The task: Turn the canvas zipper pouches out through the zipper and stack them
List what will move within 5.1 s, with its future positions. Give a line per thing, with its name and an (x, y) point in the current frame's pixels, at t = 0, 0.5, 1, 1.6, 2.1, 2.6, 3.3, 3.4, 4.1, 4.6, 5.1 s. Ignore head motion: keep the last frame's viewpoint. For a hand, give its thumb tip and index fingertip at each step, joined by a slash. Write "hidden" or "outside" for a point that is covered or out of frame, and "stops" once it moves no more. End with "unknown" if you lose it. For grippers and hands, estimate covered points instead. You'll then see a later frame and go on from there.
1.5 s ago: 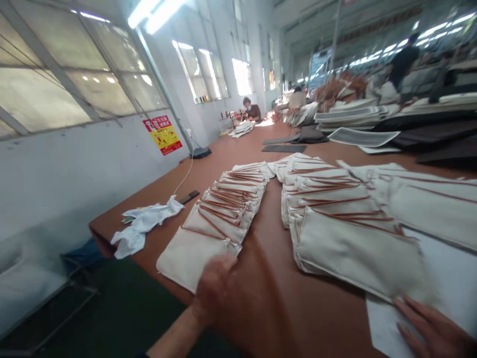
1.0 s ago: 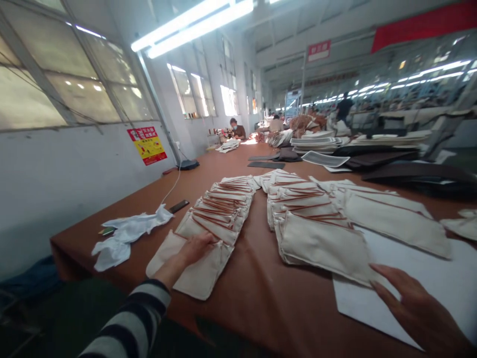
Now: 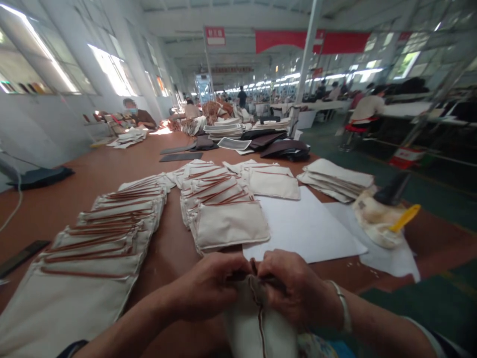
cream canvas zipper pouch: (259, 323) (269, 310) (270, 305) (268, 307) (270, 309) (270, 310) (268, 305) (269, 305) (268, 316) (275, 313) (276, 317)
left hand: (233, 298)/(254, 291) (268, 278)/(260, 281) (262, 275)/(263, 279) (263, 273)/(260, 278) (268, 280)/(261, 281) (262, 276)/(259, 280) (263, 271)/(261, 277) (264, 273)/(262, 278) (260, 277)/(261, 291) (268, 289)/(259, 306) (263, 289)/(257, 307)
right hand: (270, 288)/(265, 286) (272, 278)/(270, 277) (264, 289)/(267, 268) (265, 276)/(265, 271) (266, 277)/(268, 273) (266, 278)/(267, 273) (267, 272)/(267, 271) (267, 271)/(265, 270) (272, 287)/(274, 302) (267, 259)/(279, 283) (272, 283)/(284, 295)

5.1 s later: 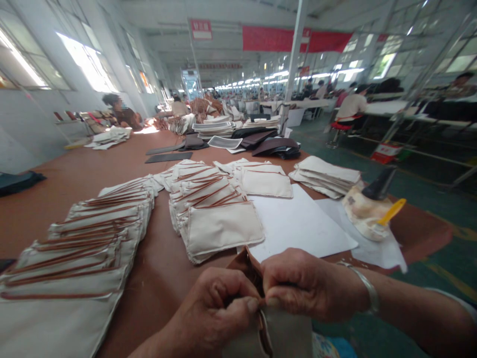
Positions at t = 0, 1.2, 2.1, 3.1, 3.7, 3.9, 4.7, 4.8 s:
cream canvas zipper pouch: (274, 330) (268, 322) (272, 329) outside (243, 347) (240, 348) (254, 337) (255, 337)
left hand: (260, 306)/(254, 326) (243, 297)/(245, 302) (258, 301)/(244, 328) (196, 272)/(199, 315) outside/(239, 335) outside/(242, 335) (251, 324)/(243, 336) (245, 322)/(238, 336)
right hand: (270, 302)/(283, 309) (249, 291)/(265, 309) (261, 297)/(276, 311) (232, 356)/(247, 313) outside/(235, 314) (256, 349)/(253, 319) (259, 318)/(259, 311) (259, 314)/(256, 315)

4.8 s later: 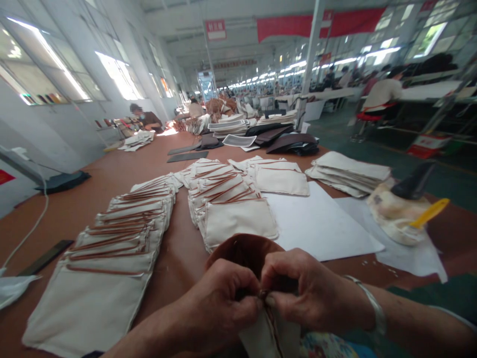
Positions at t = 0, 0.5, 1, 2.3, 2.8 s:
cream canvas zipper pouch: (267, 320) (261, 329) (274, 328) (279, 327) (286, 337)
left hand: (258, 307)/(251, 317) (268, 306)/(259, 316) (264, 315)/(262, 326) (253, 307)/(261, 309) (257, 322)/(266, 320)
right hand: (271, 300)/(268, 301) (283, 321)/(274, 321) (275, 312)/(279, 318) (266, 293)/(271, 310) (274, 316)/(274, 323)

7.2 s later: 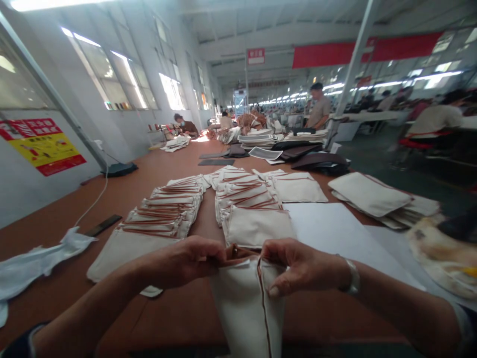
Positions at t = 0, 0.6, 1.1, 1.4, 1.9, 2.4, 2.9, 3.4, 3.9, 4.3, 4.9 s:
cream canvas zipper pouch: (252, 303) (254, 321) (264, 312) (272, 310) (270, 308) (276, 307) (272, 302) (289, 304) (260, 323) (251, 298) (272, 309)
left hand: (218, 272)/(221, 279) (258, 288)/(251, 300) (268, 283)/(264, 292) (270, 284)/(268, 295) (273, 281)/(269, 290) (271, 285)/(265, 294) (274, 271)/(248, 297) (250, 311)/(223, 297) (249, 272)/(229, 299) (246, 306)/(246, 293) (283, 296)/(272, 296)
right hand: (275, 312)/(269, 276) (267, 319)/(258, 284) (268, 284)/(271, 283) (273, 283)/(273, 284) (285, 292)/(281, 300) (275, 281)/(289, 293) (283, 281)/(294, 295) (297, 246)/(310, 259) (263, 321)/(267, 306) (283, 278)/(278, 271) (284, 298)/(283, 292)

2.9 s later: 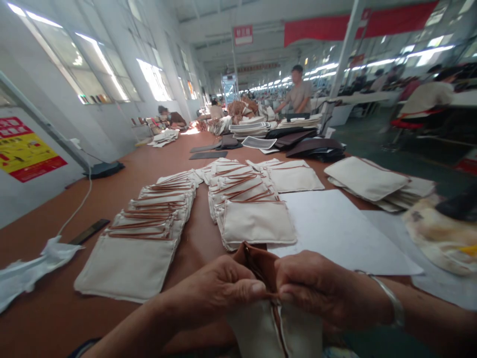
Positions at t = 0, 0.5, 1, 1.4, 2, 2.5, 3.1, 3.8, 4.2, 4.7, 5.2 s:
cream canvas zipper pouch: (272, 323) (293, 319) (260, 343) (248, 316) (272, 329) (279, 324) (279, 327) (281, 328) (281, 337) (282, 337) (282, 343)
left hand: (273, 286)/(243, 317) (246, 335)/(215, 315) (244, 283)/(223, 314) (240, 335)/(241, 311) (285, 313)/(272, 310) (286, 305)/(278, 310) (268, 299)/(273, 315) (289, 314)/(271, 324) (294, 320)/(281, 332) (283, 318)/(280, 326) (281, 316)/(280, 329)
right hand: (285, 295)/(297, 307) (299, 248)/(314, 259) (263, 345)/(267, 318) (284, 286)/(278, 277) (286, 314)/(285, 304) (293, 317)/(287, 291) (290, 301)/(285, 305) (298, 288)/(298, 310) (299, 324)/(308, 329) (309, 323)/(313, 331) (315, 317)/(304, 332)

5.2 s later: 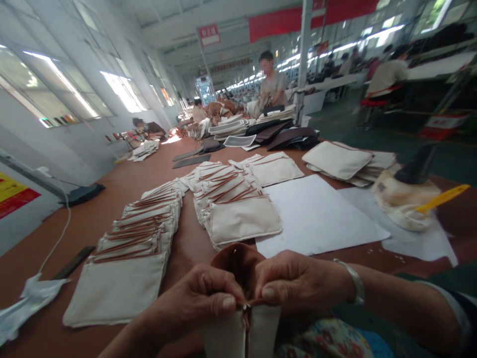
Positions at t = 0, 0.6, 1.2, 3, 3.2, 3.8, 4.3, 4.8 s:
cream canvas zipper pouch: (242, 326) (244, 322) (244, 327) (271, 275) (278, 267) (320, 151) (325, 158) (325, 158)
cream canvas zipper pouch: (115, 290) (115, 290) (115, 290) (115, 290) (115, 290) (141, 281) (162, 274) (261, 306)
left hand: (239, 303)/(246, 315) (247, 302)/(251, 305) (250, 310)/(255, 311) (292, 298)/(275, 289) (250, 285)/(250, 284) unknown
right hand: (266, 296)/(266, 312) (271, 294)/(262, 295) (258, 291)/(263, 306) (290, 250)/(285, 254) (291, 243)/(286, 248) (330, 143)/(330, 143) (253, 223)/(242, 210) (255, 297)/(241, 279)

